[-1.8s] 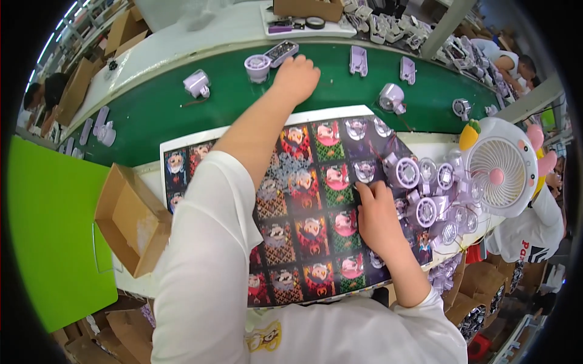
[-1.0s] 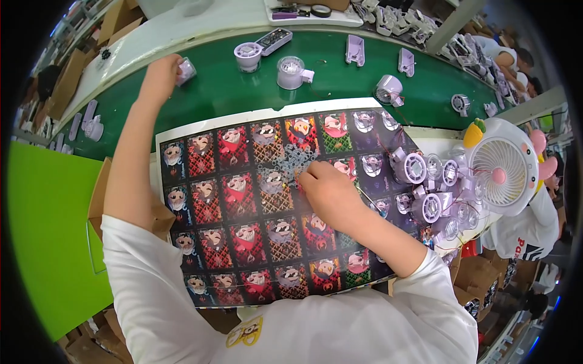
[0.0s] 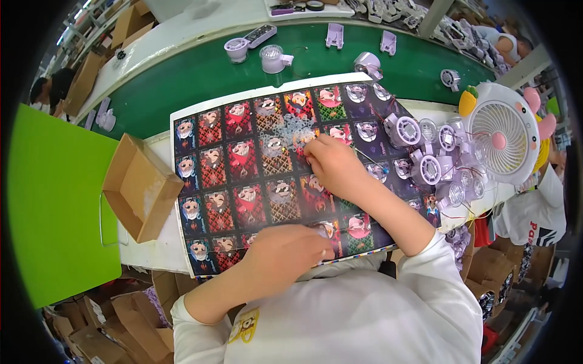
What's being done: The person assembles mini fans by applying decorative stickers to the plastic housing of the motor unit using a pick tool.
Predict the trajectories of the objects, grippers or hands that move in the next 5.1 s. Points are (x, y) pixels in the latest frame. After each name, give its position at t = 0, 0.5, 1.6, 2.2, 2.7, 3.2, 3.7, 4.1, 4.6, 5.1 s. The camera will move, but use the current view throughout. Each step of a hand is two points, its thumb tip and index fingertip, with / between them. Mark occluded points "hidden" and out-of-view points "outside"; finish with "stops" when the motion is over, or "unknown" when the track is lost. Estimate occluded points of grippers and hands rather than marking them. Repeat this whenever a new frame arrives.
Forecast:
lilac fan motor unit: (319, 234) hidden (330, 198) (333, 213) (334, 215) (335, 209) (334, 213) (313, 217) (305, 211) hidden
metal pick tool with blue handle: (373, 162) (373, 162) (373, 162) (373, 162) (347, 207) (341, 200) (342, 197) hidden hidden hidden
left hand: (324, 255)/(329, 248) (318, 221)/(324, 214) (333, 205)/(332, 188) (329, 206)/(338, 188) (328, 207)/(334, 185) (329, 201)/(332, 183) (326, 200)/(333, 184) (297, 222)/(300, 200) (303, 228)/(298, 218) (324, 215)/(328, 207)
right hand: (312, 159)/(310, 155) (312, 155)/(307, 147) (360, 187)/(358, 175) (354, 187)/(349, 178) (354, 213)/(356, 206) (345, 207)/(342, 201) (351, 196)/(346, 199) (331, 215)/(328, 194) (284, 163)/(275, 156) (336, 207)/(334, 197)

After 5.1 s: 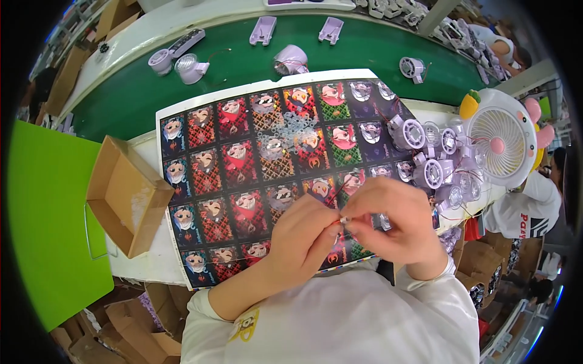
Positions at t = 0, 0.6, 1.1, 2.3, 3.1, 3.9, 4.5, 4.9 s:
lilac fan motor unit: hidden hidden (339, 209) (334, 211) (345, 211) (321, 111) (299, 42) (299, 42)
lilac fan motor unit: (291, 60) (291, 60) (291, 60) (291, 60) (291, 60) (291, 60) (214, 60) (199, 67)
metal pick tool with blue handle: hidden hidden hidden (345, 203) (341, 198) (376, 160) stops
left hand: (335, 226)/(340, 218) (348, 226)/(355, 209) (322, 206)/(330, 191) (324, 206)/(331, 184) (320, 201)/(327, 181) (325, 65)/(325, 58) (211, 85)/(217, 80) (179, 56)/(185, 57)
right hand: (351, 221)/(353, 212) (353, 222)/(361, 217) (389, 180)/(380, 179) (356, 208)/(358, 203) (346, 218)/(340, 196) (374, 173)/(373, 156) (319, 164)/(312, 154) (300, 159)/(298, 154)

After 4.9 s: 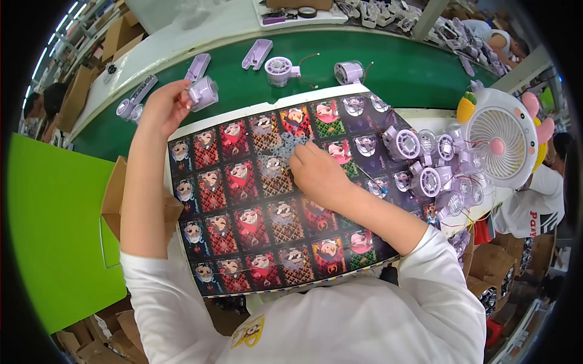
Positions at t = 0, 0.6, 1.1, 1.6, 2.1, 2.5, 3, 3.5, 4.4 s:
lilac fan motor unit: (202, 93) (312, 196) hidden hidden hidden hidden (331, 208) stops
metal pick tool with blue handle: (373, 180) (373, 180) (373, 180) (373, 180) (373, 180) (373, 180) (373, 180) (363, 170) (342, 208)
left hand: (184, 82)/(190, 82) (325, 220)/(325, 213) (335, 225)/(339, 215) (342, 217)/(347, 207) (344, 222)/(350, 212) (342, 217)/(351, 205) (333, 210)/(338, 189) stops
right hand: (301, 175)/(298, 170) (333, 203)/(330, 195) (320, 214)/(313, 206) (369, 213)/(365, 204) (359, 215)/(357, 209) (364, 212)/(364, 207) (350, 203)/(344, 191) (372, 175)/(373, 167) (347, 214)/(343, 208)

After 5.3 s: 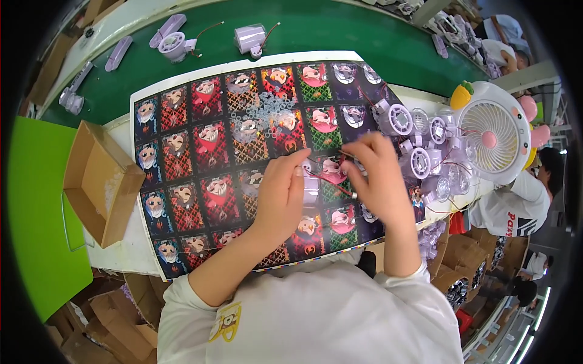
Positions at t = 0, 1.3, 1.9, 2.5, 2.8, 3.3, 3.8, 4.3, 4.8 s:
lilac fan motor unit: (309, 186) hidden hidden hidden (305, 183) (301, 202) (307, 193) (308, 194) (311, 198)
metal pick tool with blue handle: (347, 156) (356, 153) (356, 153) (356, 153) (356, 153) (356, 153) (337, 168) (317, 184) (317, 178)
left hand: (300, 171)/(306, 154) (301, 199)/(308, 184) (312, 205)/(313, 187) (317, 210)/(319, 196) (302, 187)/(302, 168) (302, 186)/(314, 165) stops
right hand: (349, 165)/(351, 149) (314, 198)/(319, 183) (330, 197)/(346, 192) (331, 201)/(327, 192) (352, 160)/(344, 163) (317, 185)/(312, 176) (355, 160)/(357, 154) (322, 193)/(322, 184) (333, 190)/(324, 177)

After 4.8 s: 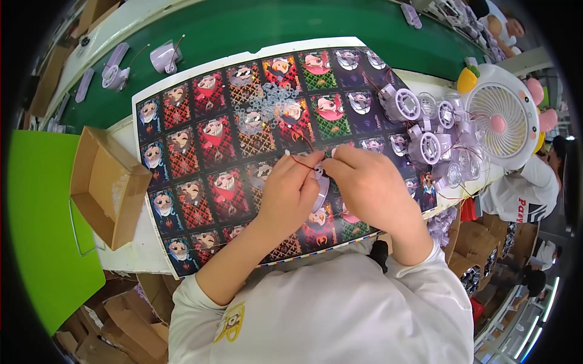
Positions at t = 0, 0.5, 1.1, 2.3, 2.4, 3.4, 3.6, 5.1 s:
lilac fan motor unit: (319, 189) (255, 123) (173, 44) stops
lilac fan motor unit: (165, 58) (165, 58) hidden (328, 171) (330, 173) (317, 173) (305, 172) (318, 203)
metal pick tool with blue handle: (324, 169) (363, 130) (369, 140) stops
left hand: (312, 174)/(319, 154) (284, 95)/(298, 72) (163, 47)/(160, 45) (328, 206)/(331, 200) (331, 206)/(335, 199) (326, 207)/(342, 184) (319, 206)/(325, 184) (310, 187)/(315, 162)
right hand: (342, 181)/(331, 168) (364, 150)/(363, 125) (338, 147)/(337, 131) (349, 193)/(358, 186) (351, 195)/(359, 189) (351, 216)/(353, 205) (339, 212)/(345, 204) (322, 190)/(316, 180)

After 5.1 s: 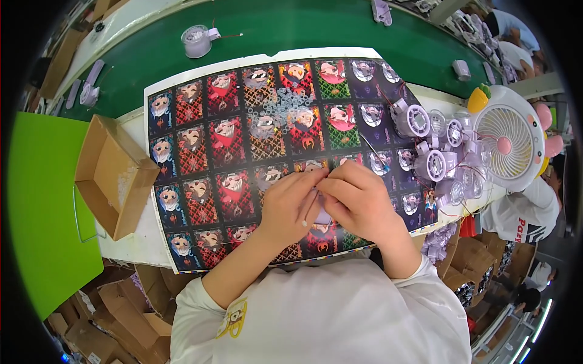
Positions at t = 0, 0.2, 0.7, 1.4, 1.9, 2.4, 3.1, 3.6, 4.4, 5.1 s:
lilac fan motor unit: (322, 209) (323, 206) (325, 205) (323, 202) (300, 191) (277, 180) (266, 182) (288, 185) (314, 189) (308, 189)
metal pick tool with blue handle: (376, 155) (376, 155) (334, 195) (330, 188) (356, 159) (366, 127) stops
left hand: (316, 194)/(323, 170) (316, 194)/(325, 171) (315, 195)/(323, 170) (313, 193)/(322, 167) (282, 193)/(279, 162) (283, 203)/(290, 192) (311, 220)/(324, 206) (308, 206)/(314, 198) (297, 192)/(310, 161) (303, 190)/(307, 155)
right hand: (327, 198)/(323, 188) (338, 188)/(336, 179) (344, 200)/(344, 193) (345, 189)/(335, 183) (366, 163)/(362, 157) (296, 137)/(293, 132) (295, 137)/(294, 133) (327, 209)/(338, 202) (340, 172)/(336, 165) (319, 187)/(311, 178)

